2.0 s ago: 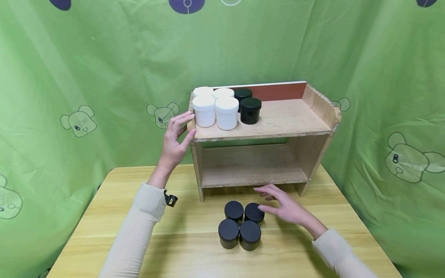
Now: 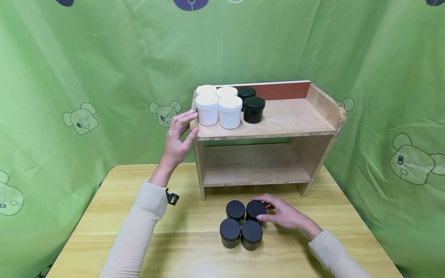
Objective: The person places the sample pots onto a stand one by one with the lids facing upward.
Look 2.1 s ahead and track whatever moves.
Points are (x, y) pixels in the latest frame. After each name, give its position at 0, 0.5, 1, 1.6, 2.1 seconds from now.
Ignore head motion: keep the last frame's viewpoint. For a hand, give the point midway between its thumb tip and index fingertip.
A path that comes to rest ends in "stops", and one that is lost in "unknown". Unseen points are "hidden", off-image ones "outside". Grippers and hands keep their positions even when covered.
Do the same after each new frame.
black sample pot: (256, 212) (259, 202) (265, 184) (278, 156) (286, 117)
right hand: (265, 207) (269, 195) (278, 178) (292, 151) (302, 113)

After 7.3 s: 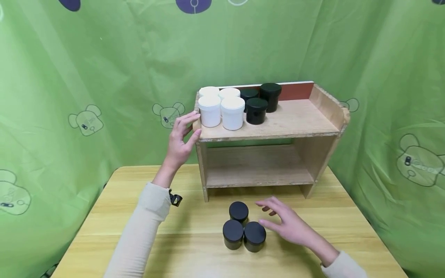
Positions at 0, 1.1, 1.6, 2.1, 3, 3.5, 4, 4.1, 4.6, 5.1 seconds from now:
black sample pot: (254, 236) (255, 237) (257, 236) (259, 225) (257, 187) (260, 160) (270, 133) (272, 128) (281, 107) (289, 94)
right hand: (266, 210) (263, 231) (265, 230) (268, 219) (266, 183) (271, 156) (283, 128) (285, 122) (293, 101) (300, 88)

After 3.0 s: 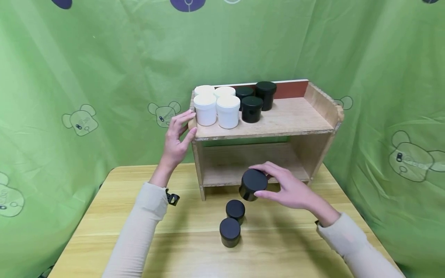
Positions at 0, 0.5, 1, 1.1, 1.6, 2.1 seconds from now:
black sample pot: (253, 185) (256, 159) (265, 132) (266, 126) (275, 105) (284, 93)
right hand: (262, 180) (267, 154) (278, 126) (280, 120) (287, 99) (294, 86)

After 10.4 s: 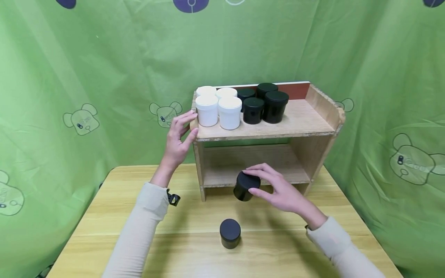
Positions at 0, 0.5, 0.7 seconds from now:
black sample pot: (246, 186) (256, 165) (265, 150)
right hand: (257, 180) (270, 160) (280, 146)

